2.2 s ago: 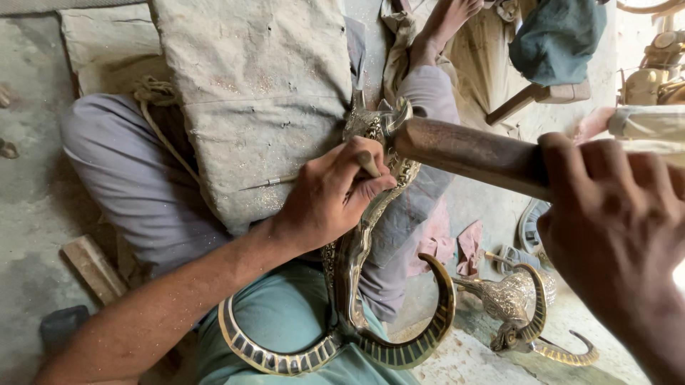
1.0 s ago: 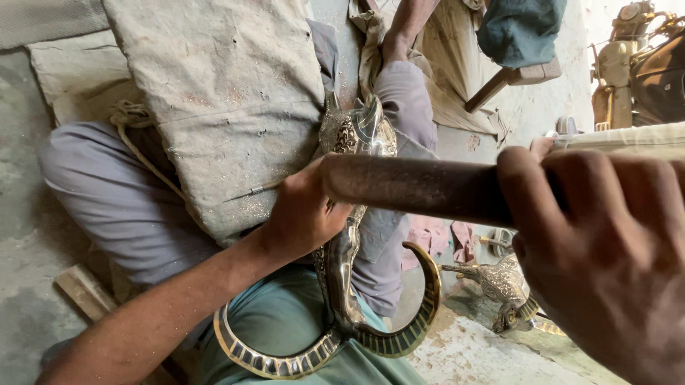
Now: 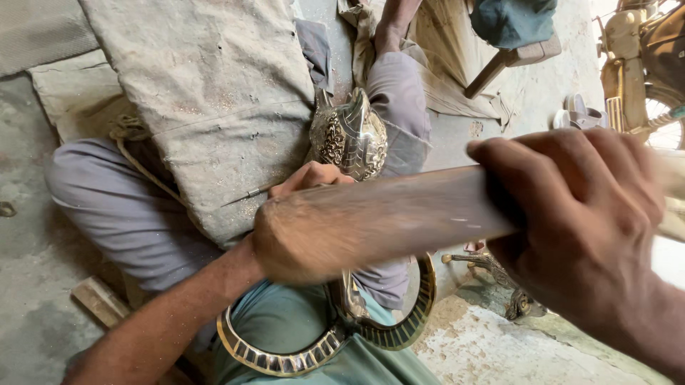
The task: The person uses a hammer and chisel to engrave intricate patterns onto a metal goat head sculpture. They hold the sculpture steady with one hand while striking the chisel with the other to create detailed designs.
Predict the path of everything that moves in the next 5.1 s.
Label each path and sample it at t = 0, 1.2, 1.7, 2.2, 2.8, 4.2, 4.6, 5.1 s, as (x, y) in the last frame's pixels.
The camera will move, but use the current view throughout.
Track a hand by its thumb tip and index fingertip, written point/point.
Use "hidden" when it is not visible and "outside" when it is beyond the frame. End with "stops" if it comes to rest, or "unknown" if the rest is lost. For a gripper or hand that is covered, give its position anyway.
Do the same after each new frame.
wooden mallet stick: (449, 209) (493, 148) (462, 206) (461, 230) (454, 169) (486, 170) (455, 191) (452, 236)
engraving chisel: hidden (336, 193) (335, 202) (334, 211) hidden (329, 207) (329, 216) (330, 226)
left hand: (341, 199)/(340, 189) (358, 197)/(344, 179) (354, 215)/(348, 193) (356, 208)/(346, 191) (344, 209)/(348, 188) (353, 210)/(340, 198) (338, 220)/(345, 204) (355, 221)/(346, 208)
right hand: (470, 176)/(478, 140) (489, 139)/(490, 121) (475, 188)/(475, 168) (469, 194)/(478, 168) (480, 172)/(483, 137) (493, 170)/(501, 155) (477, 170)/(481, 159) (444, 203)/(475, 163)

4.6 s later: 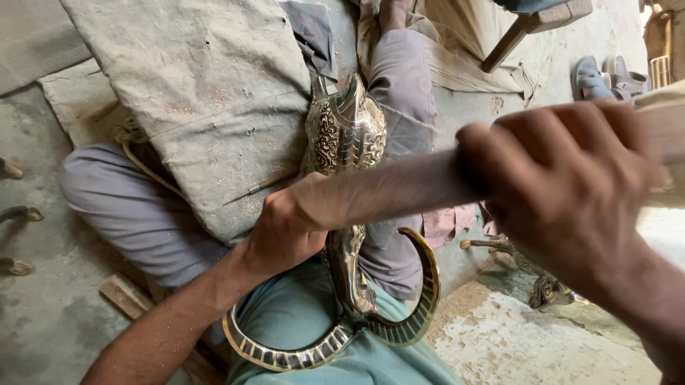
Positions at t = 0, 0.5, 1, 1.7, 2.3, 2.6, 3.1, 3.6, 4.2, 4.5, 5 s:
wooden mallet stick: (455, 176) (444, 228) (475, 138) (456, 141) (525, 45) (485, 29) (480, 41) (476, 43) (483, 5) (449, 69) (455, 54)
engraving chisel: (323, 207) (326, 217) (337, 190) (276, 152) (338, 108) (335, 107) (340, 103) (340, 101) (320, 118) (331, 125) (332, 120)
left hand: (335, 210)/(339, 194) (353, 211)/(341, 198) (352, 203)/(337, 179) (305, 157)/(283, 142) (358, 116)/(340, 84) (353, 113)/(336, 89) (354, 113)/(345, 93) (353, 116)/(345, 86) (340, 122)/(320, 110) (349, 127)/(332, 111) (348, 127)/(331, 120)
right hand: (479, 152)/(482, 139) (436, 192)/(466, 147) (497, 126)/(493, 115) (483, 143)/(474, 121) (579, 70)/outside (570, 32)/outside (566, 61)/outside (577, 73)/outside (544, 33)/outside (558, 88)/(498, 12) (558, 46)/outside

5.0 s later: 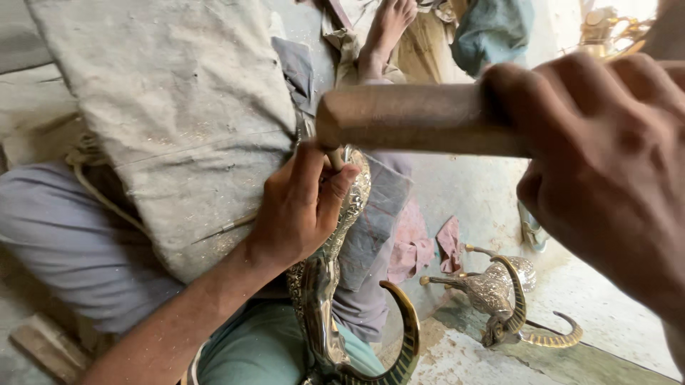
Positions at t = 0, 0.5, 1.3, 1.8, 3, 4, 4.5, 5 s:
wooden mallet stick: (460, 120) (460, 121) (469, 116) (485, 99) (494, 97) (473, 137) (503, 127) (452, 149)
engraving chisel: (337, 161) (340, 160) (339, 167) (344, 164) (343, 165) (367, 163) (340, 181) (340, 177)
left hand: (352, 169)/(336, 161) (353, 172)/(339, 164) (356, 174)/(337, 169) (357, 179)/(348, 150) (356, 184)/(343, 151) (376, 182)/(372, 157) (360, 190)/(344, 174) (356, 184)/(341, 177)
right hand: (545, 126)/(507, 77) (538, 134)/(503, 87) (522, 112)/(507, 94) (540, 111)/(518, 85) (535, 119)/(533, 96) (511, 148)/(499, 138) (513, 175)/(539, 86) (515, 158)/(461, 116)

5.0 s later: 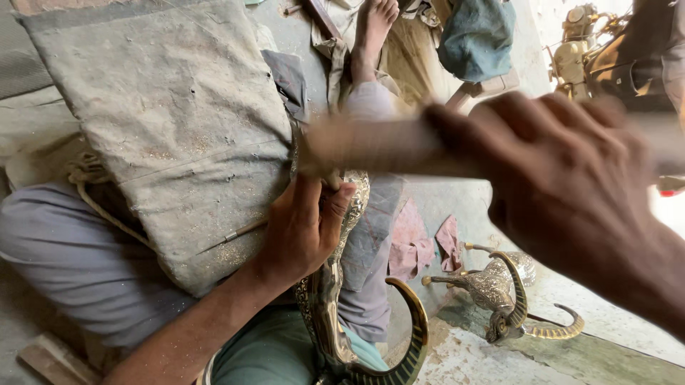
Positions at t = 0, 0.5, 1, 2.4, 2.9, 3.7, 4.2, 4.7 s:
wooden mallet stick: (439, 148) (458, 131) (441, 153) (545, 105) (483, 143) (483, 111) (443, 154) (455, 146)
engraving chisel: (334, 181) (334, 178) (334, 187) (358, 168) (338, 195) stops
left hand: (350, 187)/(335, 181) (351, 187)/(338, 171) (349, 188)/(341, 166) (369, 184)/(362, 149) (356, 202)/(340, 188) (349, 200)/(337, 184) stops
right hand: (499, 153)/(446, 116) (500, 157)/(461, 86) (512, 166)/(479, 113) (523, 159)/(526, 156) (519, 135)/(507, 94) (486, 147)/(487, 100) (502, 151)/(480, 120) (499, 143)/(488, 114)

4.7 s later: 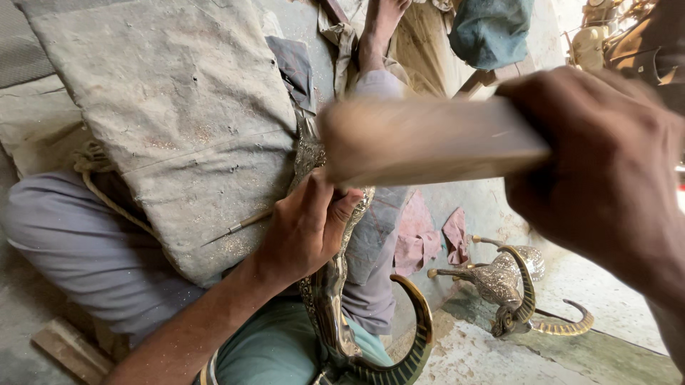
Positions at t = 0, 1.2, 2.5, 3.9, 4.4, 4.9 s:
wooden mallet stick: (471, 139) (504, 141) (450, 175) (449, 187) (502, 128) (466, 166)
engraving chisel: (342, 190) (330, 169) hidden hidden (371, 181) (366, 190)
left hand: (357, 197)/(349, 175) (349, 178)/(336, 161) (348, 205)/(340, 180) (349, 216)/(357, 199) (380, 197)/(378, 163) (377, 205)/(368, 190)
right hand: (519, 137)/(508, 105) (548, 157)/(553, 114) (518, 184)/(501, 143) (511, 193)/(503, 156) (496, 165)/(524, 127) (511, 175)/(510, 146)

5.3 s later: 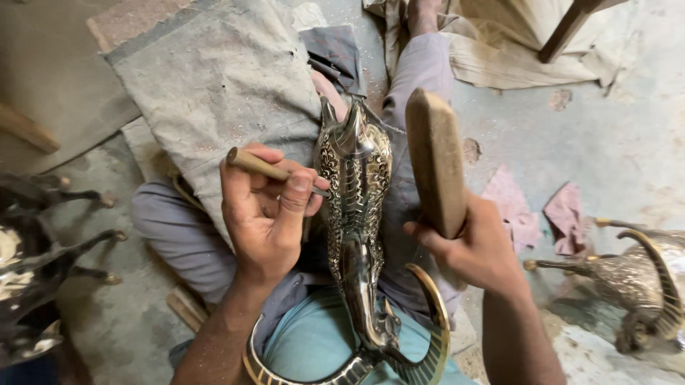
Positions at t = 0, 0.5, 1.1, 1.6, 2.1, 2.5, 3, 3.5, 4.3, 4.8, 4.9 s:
wooden mallet stick: (441, 176) (439, 187) (511, 173) (598, 189) (456, 211) (446, 200) (460, 195) (493, 182) (480, 190) (618, 164) (485, 170)
engraving chisel: (278, 173) (306, 189) (323, 232) (332, 209) (336, 209) (339, 210) (343, 210) (332, 216) (339, 206) (344, 188) (347, 193)
left hand: (303, 177)/(276, 160) (337, 184)/(304, 163) (346, 225)/(319, 218) (355, 214)/(330, 202) (360, 208)/(335, 192) (359, 214)/(330, 187) (364, 214)/(341, 191) (350, 227)/(329, 209) (355, 212)/(346, 190) (363, 208)/(347, 180) (368, 205)/(352, 187)
right hand: (416, 232)/(424, 219) (416, 227)/(423, 215) (499, 222)/(514, 173) (560, 210)/(525, 172) (568, 236)/(497, 189) (554, 216)/(504, 156) (551, 203)/(485, 181) (549, 211)/(503, 198) (579, 223)/(541, 191) (592, 203)/(586, 154) (596, 202)/(573, 148)

